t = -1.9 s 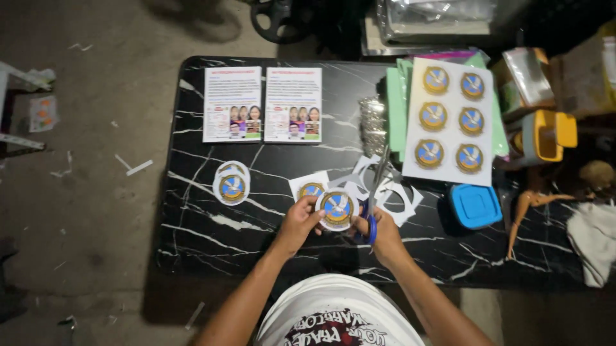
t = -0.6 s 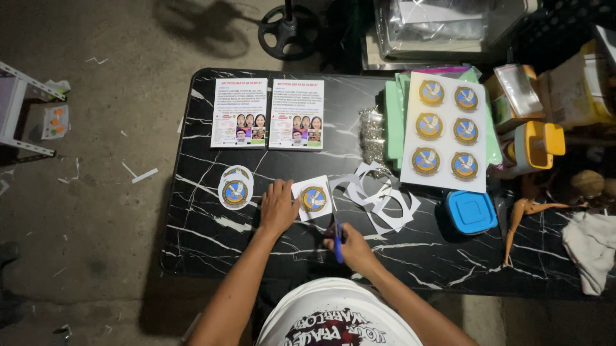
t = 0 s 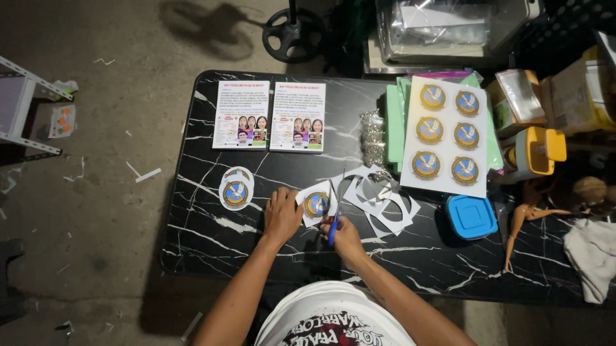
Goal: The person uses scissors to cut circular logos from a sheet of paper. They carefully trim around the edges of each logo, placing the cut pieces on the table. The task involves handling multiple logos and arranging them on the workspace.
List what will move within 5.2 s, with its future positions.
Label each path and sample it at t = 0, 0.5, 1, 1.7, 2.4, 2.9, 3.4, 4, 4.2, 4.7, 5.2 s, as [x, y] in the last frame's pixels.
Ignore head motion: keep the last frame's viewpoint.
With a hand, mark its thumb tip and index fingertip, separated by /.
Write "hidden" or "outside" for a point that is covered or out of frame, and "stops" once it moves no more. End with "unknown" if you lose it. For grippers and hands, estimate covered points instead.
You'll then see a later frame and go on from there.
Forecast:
blue-handled scissors: [335, 217] [337, 215] [341, 209] [327, 223] [296, 272] [333, 259] [349, 247] [339, 248] [335, 249] [329, 254] [334, 260]
white paper square with eagle logo: [317, 204] [315, 204] [309, 208] [273, 223] [261, 221] [289, 215] [312, 219] [298, 222] [290, 222] [279, 225] [280, 226]
left hand: [302, 206]/[296, 192] [300, 203]/[289, 191] [292, 221]/[286, 213] [268, 236]/[282, 231] [261, 245]/[269, 235] [293, 238]/[295, 214] [318, 242]/[320, 225] [303, 245]/[305, 227] [293, 245]/[297, 226] [280, 250]/[286, 230] [280, 252]/[286, 237]
right hand: [322, 227]/[325, 223] [322, 228]/[325, 224] [324, 218]/[329, 220] [301, 237]/[312, 225] [273, 303]/[282, 279] [312, 287]/[319, 282] [328, 287]/[331, 268] [322, 287]/[324, 275] [318, 283]/[321, 277] [311, 291]/[319, 285] [319, 294]/[326, 288]

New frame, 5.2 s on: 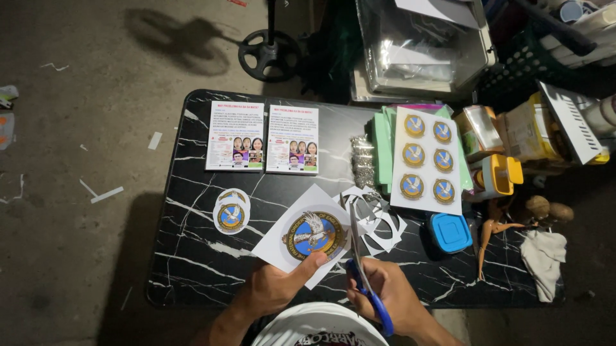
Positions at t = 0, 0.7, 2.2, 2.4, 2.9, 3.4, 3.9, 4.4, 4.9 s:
blue-handled scissors: [359, 265] [361, 264] [365, 256] [367, 258] [367, 256] [372, 257] [360, 256] [341, 261] [344, 261]
white paper square with eagle logo: [313, 236] [310, 240] [317, 245] [317, 247] [318, 248] [317, 251] [316, 232] [306, 237] [309, 237]
left hand: [321, 260]/[320, 246] [317, 263]/[320, 248] [321, 270]/[326, 249] [320, 272]/[324, 244] [319, 274]/[325, 247] [316, 275]/[323, 251] [308, 315]/[305, 230] [322, 251]/[321, 240] [324, 252]/[321, 237]
right hand: [349, 298]/[354, 291] [362, 303]/[365, 295] [366, 300]/[370, 289] [373, 302]/[376, 290] [370, 302]/[374, 289] [381, 302]/[387, 289] [354, 297]/[358, 290] [329, 301]/[330, 288] [338, 296]/[336, 290]

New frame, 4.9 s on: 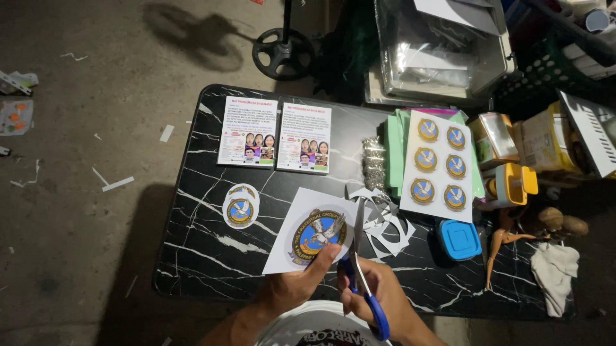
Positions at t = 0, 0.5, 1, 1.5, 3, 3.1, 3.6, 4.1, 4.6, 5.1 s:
blue-handled scissors: [353, 261] [359, 264] [363, 262] [366, 263] [376, 258] [375, 258] [380, 258] [387, 260] stops
white paper square with eagle logo: [320, 235] [318, 235] [322, 239] [322, 241] [330, 246] [330, 246] [329, 248] [329, 251] [329, 255] [333, 259]
left hand: [334, 251]/[332, 235] [333, 252]/[331, 235] [334, 259]/[333, 240] [332, 263]/[329, 245] [336, 272]/[338, 250] [337, 272]/[340, 250] [335, 273]/[340, 249] [333, 277]/[338, 246] [333, 280]/[341, 253] [339, 285]/[347, 252]
right hand: [345, 296]/[343, 290] [349, 300]/[353, 294] [352, 298]/[354, 289] [364, 303]/[367, 294] [375, 303]/[378, 288] [376, 304]/[376, 287] [392, 314]/[389, 291] [390, 296]/[405, 294] [405, 307]/[407, 294] [397, 310]/[398, 289]

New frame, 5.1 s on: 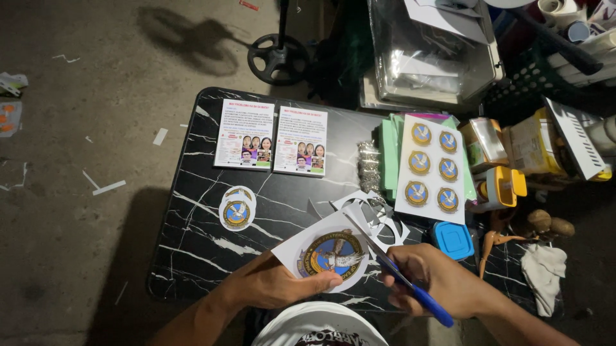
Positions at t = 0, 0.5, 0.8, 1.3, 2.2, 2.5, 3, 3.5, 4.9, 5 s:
blue-handled scissors: [385, 259] [389, 260] [391, 261] [396, 262] [342, 255] [344, 256] [349, 260] [354, 263] [366, 264] [367, 264]
white paper square with eagle logo: [332, 258] [333, 262] [333, 266] [335, 267] [314, 229] [317, 232] [317, 233] [317, 234] [324, 240] [324, 240]
left hand: [339, 282]/[345, 251] [337, 288]/[342, 257] [335, 294]/[341, 263] [335, 296]/[342, 270] [328, 241]/[328, 235] [331, 244]/[330, 239] [333, 246]/[330, 236] [332, 249]/[330, 239] [338, 259]/[337, 244] [339, 258]/[336, 241]
right hand: [395, 307]/[395, 287] [411, 313]/[409, 293] [407, 305]/[418, 296] [412, 299]/[424, 296] [327, 290]/[328, 281] [331, 292]/[335, 283] [341, 292]/[342, 288] [344, 295]/[349, 290] [362, 299]/[362, 286] [366, 300]/[365, 287]

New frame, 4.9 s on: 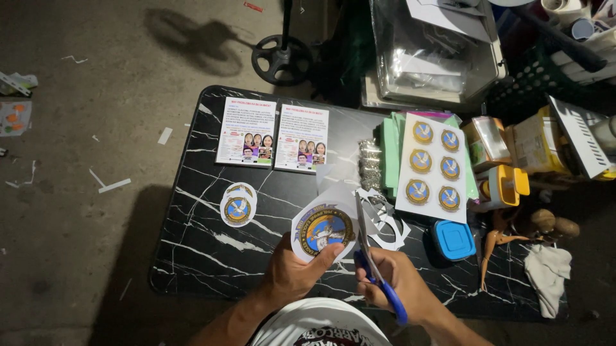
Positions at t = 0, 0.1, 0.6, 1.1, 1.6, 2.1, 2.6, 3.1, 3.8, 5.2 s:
blue-handled scissors: [367, 256] [368, 256] [372, 253] [375, 249] [377, 248] [384, 250] [393, 254] [392, 256] [352, 247] [362, 253]
left hand: [339, 249]/[338, 235] [339, 249]/[337, 233] [338, 251]/[338, 239] [335, 252]/[337, 240] [340, 259]/[343, 247] [339, 259]/[341, 250] [336, 264]/[333, 255] [334, 263]/[335, 253] [334, 236]/[335, 230] [335, 240]/[335, 229]
right hand: [363, 290]/[363, 278] [366, 291]/[366, 279] [374, 293]/[378, 282] [389, 297]/[389, 283] [378, 290]/[386, 278] [395, 296]/[397, 278] [402, 291]/[411, 284] [402, 294]/[409, 287] [336, 283]/[338, 276] [353, 286]/[357, 281]

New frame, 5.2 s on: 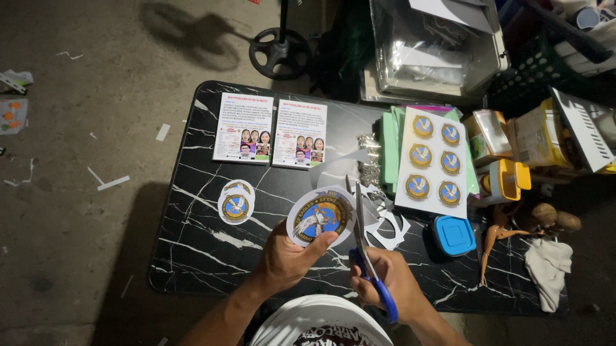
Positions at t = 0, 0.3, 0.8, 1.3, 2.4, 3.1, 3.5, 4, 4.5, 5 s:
blue-handled scissors: [362, 250] [364, 251] [369, 251] [373, 253] [357, 250] [364, 252] [366, 251] [369, 251] [375, 251] [379, 251]
white paper square with eagle logo: [321, 220] [320, 220] [319, 221] [318, 221] [320, 225] [318, 226] [322, 231] stops
right hand: [353, 283]/[357, 278] [361, 286]/[365, 279] [368, 289]/[372, 282] [370, 292]/[374, 285] [348, 285]/[351, 278] [363, 293]/[366, 283] [358, 292]/[362, 283] [366, 291]/[368, 280] [374, 294]/[378, 283] [384, 297]/[386, 284]

